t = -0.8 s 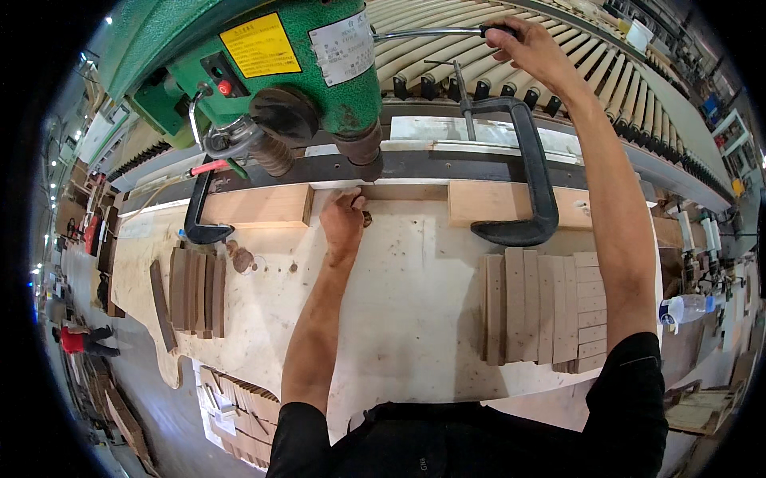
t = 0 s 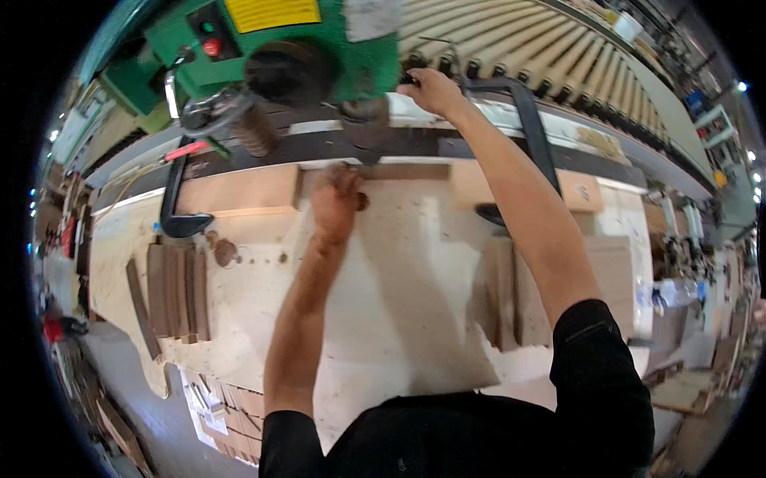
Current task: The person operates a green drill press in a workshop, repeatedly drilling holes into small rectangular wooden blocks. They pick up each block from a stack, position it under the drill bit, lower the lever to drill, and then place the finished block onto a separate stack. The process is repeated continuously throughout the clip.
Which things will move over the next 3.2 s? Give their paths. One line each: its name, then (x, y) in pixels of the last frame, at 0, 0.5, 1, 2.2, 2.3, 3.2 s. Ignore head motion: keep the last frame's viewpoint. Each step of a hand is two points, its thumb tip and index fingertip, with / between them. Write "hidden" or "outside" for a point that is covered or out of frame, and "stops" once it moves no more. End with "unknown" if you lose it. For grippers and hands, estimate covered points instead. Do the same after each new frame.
small rectangular wooden block: (403, 172) (410, 233) (475, 288) (469, 268) (485, 273) (493, 303)
metal drill press feed lever with black grip: (406, 79) outside hidden hidden hidden outside
left hand: (357, 177)/(355, 172) (402, 278)/(388, 263) (476, 329)/(463, 304) (458, 316)/(446, 303) (472, 321)/(463, 303) (507, 338)/(498, 312)
right hand: (400, 88)/(413, 73) outside outside outside outside outside

